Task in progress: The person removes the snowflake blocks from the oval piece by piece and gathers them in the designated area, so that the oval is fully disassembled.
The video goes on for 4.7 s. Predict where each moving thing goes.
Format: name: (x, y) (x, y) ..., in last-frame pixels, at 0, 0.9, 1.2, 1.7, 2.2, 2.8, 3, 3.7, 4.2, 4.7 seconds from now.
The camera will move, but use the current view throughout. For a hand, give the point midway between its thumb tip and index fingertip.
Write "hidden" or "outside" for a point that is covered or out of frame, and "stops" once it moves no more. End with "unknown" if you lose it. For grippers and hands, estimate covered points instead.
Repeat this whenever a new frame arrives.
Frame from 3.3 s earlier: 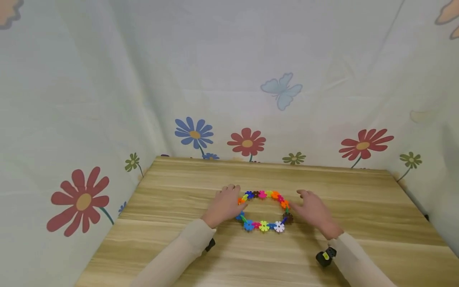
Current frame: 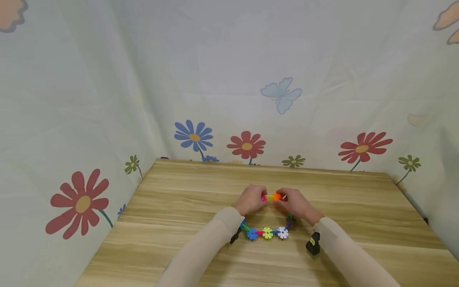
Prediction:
orange snowflake block: hidden (289, 213) (289, 213) (294, 212) (292, 210) (289, 209) (286, 209) (285, 209) stops

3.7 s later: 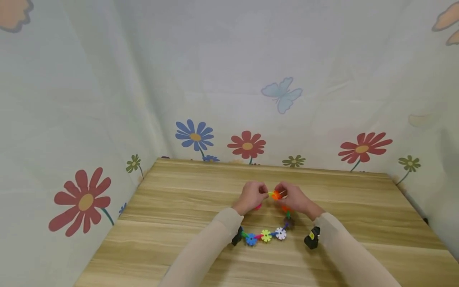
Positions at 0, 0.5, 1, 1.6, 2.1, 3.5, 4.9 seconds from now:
yellow-green snowflake block: (270, 194) (269, 193) (266, 193) (266, 192) (262, 191) (196, 189) (194, 187)
left hand: (263, 193) (261, 193) (262, 193) (263, 193) (257, 191) (194, 188) (191, 185)

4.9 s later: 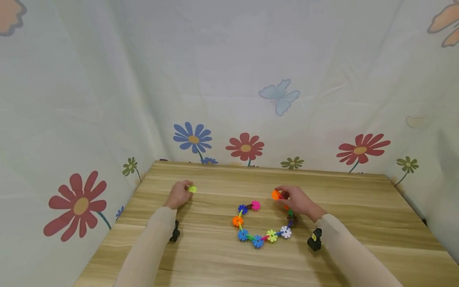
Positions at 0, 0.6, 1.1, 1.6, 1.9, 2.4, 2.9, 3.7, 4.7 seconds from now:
multicolored snowflake block chain: (272, 236) (272, 235) (272, 235) (272, 235) (273, 235) (273, 237) (274, 239) (280, 235) (282, 236)
orange snowflake block: (276, 195) (276, 195) (276, 195) (275, 194) (274, 195) (272, 196) (270, 198) (266, 196) (259, 191)
pink snowflake block: (282, 197) (282, 196) (281, 196) (280, 195) (279, 196) (278, 197) (276, 199) stops
orange snowflake block: (287, 207) (286, 207) (286, 206) (285, 205) hidden hidden hidden (279, 198) (281, 198)
left hand: (189, 188) (211, 189) (234, 193) (251, 196) (257, 196) (262, 195) (263, 196) (261, 195) (255, 190)

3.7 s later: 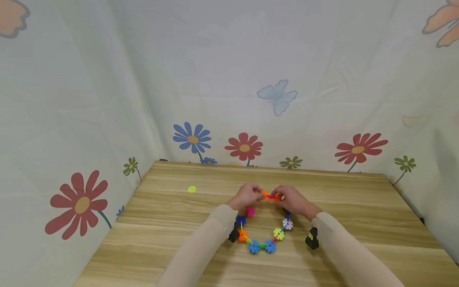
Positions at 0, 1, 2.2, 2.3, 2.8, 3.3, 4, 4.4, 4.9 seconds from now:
orange snowflake block: (265, 195) (257, 190) (212, 189) (211, 189) (207, 191) stops
left hand: (260, 194) (254, 189) (210, 188) (209, 189) (204, 190) (202, 189) (216, 187) (232, 188) (243, 192)

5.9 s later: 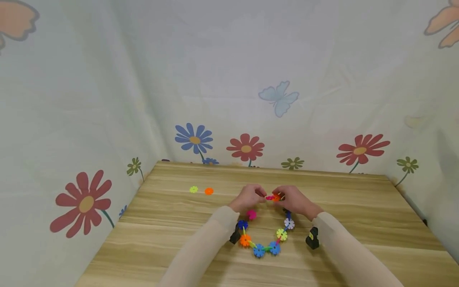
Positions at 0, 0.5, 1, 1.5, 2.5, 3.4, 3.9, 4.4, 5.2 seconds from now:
pink snowflake block: (270, 198) (268, 197) (267, 196) (266, 195) (236, 192) (218, 194) stops
left hand: (261, 197) (262, 198) (262, 197) (263, 196) (233, 191) (216, 192) (217, 191) (217, 190) (234, 194)

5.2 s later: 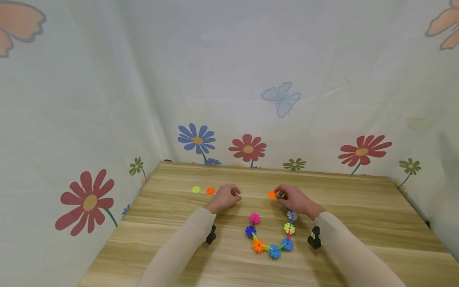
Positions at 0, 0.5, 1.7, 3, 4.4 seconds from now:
orange snowflake block: (273, 195) (269, 196) (264, 199) (261, 197) (246, 195)
left hand: (236, 194) (250, 198) (257, 197) (258, 195) (242, 192)

